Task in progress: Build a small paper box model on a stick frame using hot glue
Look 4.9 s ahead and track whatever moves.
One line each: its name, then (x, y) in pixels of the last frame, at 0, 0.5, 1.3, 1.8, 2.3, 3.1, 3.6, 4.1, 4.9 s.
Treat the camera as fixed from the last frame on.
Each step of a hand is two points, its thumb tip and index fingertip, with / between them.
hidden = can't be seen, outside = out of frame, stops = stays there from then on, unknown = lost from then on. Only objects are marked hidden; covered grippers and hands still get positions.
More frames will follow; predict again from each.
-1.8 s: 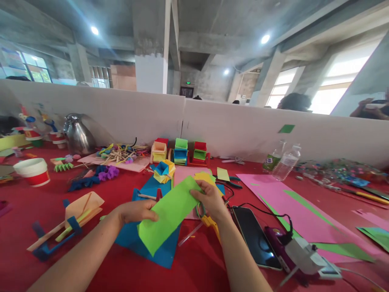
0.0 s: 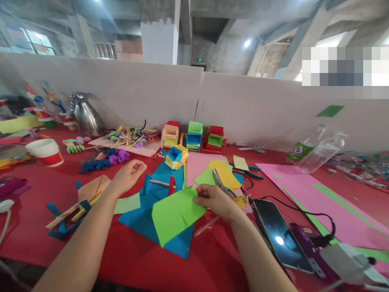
green paper sheet: (177, 214) (161, 216) (159, 216) (161, 219) (161, 218) (171, 218) (169, 221) (169, 223) (174, 224)
left hand: (148, 165)/(146, 167) (151, 178)/(151, 174) (146, 212)/(151, 204) (150, 241)/(160, 224) (149, 239)/(155, 213) (145, 241)/(153, 219) (146, 249)/(156, 224) (156, 238)/(166, 236) (146, 231)/(146, 236)
right hand: (194, 201)/(196, 198) (183, 210)/(183, 196) (182, 215)/(180, 205) (171, 242)/(171, 217) (168, 240)/(170, 217) (200, 220)/(200, 201) (196, 231)/(190, 232) (192, 235)/(189, 235) (197, 241)/(203, 235)

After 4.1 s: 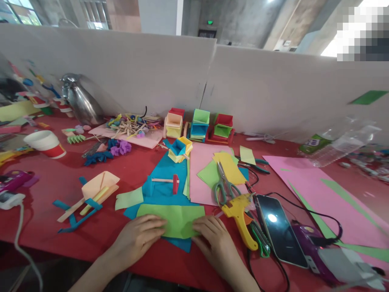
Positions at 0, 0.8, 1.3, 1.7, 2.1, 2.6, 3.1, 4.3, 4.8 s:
left hand: (160, 235)/(169, 232) (150, 228)/(151, 231) (148, 230)/(146, 234) (144, 224)/(142, 229) (163, 246)/(172, 233) (147, 231)/(155, 229) (146, 229)/(147, 232) (157, 227)/(156, 232) (154, 224)/(151, 231)
right hand: (195, 233)/(191, 232) (199, 239)/(205, 232) (184, 238)/(183, 236) (187, 228)/(190, 234) (186, 229)/(190, 234) (201, 230)/(194, 231) (179, 230)/(180, 233) (175, 225)/(176, 229) (182, 226)/(186, 228)

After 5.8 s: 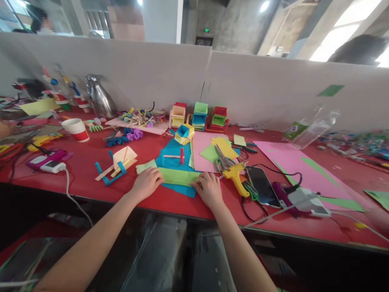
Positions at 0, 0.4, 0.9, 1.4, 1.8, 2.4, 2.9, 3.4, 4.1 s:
green paper sheet: (178, 177) (176, 178) (177, 179) (177, 173) (177, 174) (178, 174) (186, 175) (184, 176) (183, 175)
left hand: (163, 180)/(159, 182) (157, 180)/(156, 183) (160, 182)/(164, 186) (169, 180)/(167, 181) (169, 179)/(168, 181) (171, 178)/(169, 181) (176, 177)/(176, 180) (174, 178)/(173, 182) (173, 179)/(174, 181)
right hand: (191, 182)/(196, 186) (192, 183)/(198, 186) (191, 185)/(186, 184) (181, 182)/(182, 183) (180, 182)/(179, 182) (182, 181)/(181, 181) (195, 181)/(196, 181) (193, 181)/(194, 179) (192, 182)/(191, 181)

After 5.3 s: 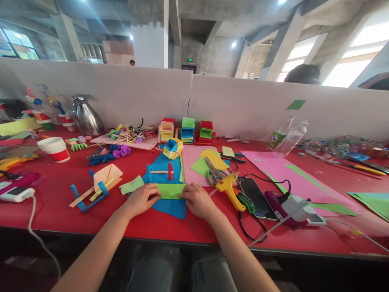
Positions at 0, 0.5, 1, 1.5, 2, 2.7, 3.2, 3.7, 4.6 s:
left hand: (161, 196)/(160, 200) (161, 194)/(159, 199) (165, 195)/(163, 199) (160, 195)/(159, 198) (157, 194)/(157, 198) (151, 195)/(149, 199) (152, 194)/(153, 198) stops
right hand: (186, 199)/(180, 200) (180, 195)/(179, 197) (181, 196)/(180, 197) (183, 195)/(180, 196) (184, 195)/(180, 196) (189, 194)/(188, 196) (189, 195)/(186, 195) (193, 195)/(191, 193) (198, 194)/(193, 192)

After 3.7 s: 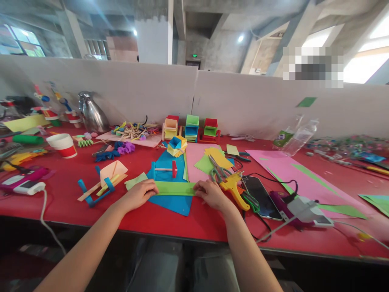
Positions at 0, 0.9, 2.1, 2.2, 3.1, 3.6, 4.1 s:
left hand: (156, 191)/(158, 195) (157, 193)/(158, 195) (161, 196)/(160, 196) stops
right hand: (196, 192)/(195, 191) (201, 192)/(197, 190) (177, 195)/(176, 195) stops

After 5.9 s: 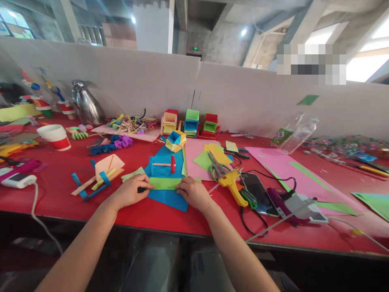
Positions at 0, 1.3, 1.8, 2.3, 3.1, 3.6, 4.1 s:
left hand: (148, 189)/(156, 189) (153, 184)/(154, 188) (155, 184)/(153, 187) (156, 185)/(154, 187) (156, 181)/(155, 184) (158, 184)/(156, 186) (163, 182)/(160, 183)
right hand: (178, 190)/(176, 191) (179, 184)/(179, 185) (181, 186)/(180, 188) (181, 186)/(181, 187) (182, 181)/(181, 182) (182, 180)/(180, 181) (179, 182)/(179, 183)

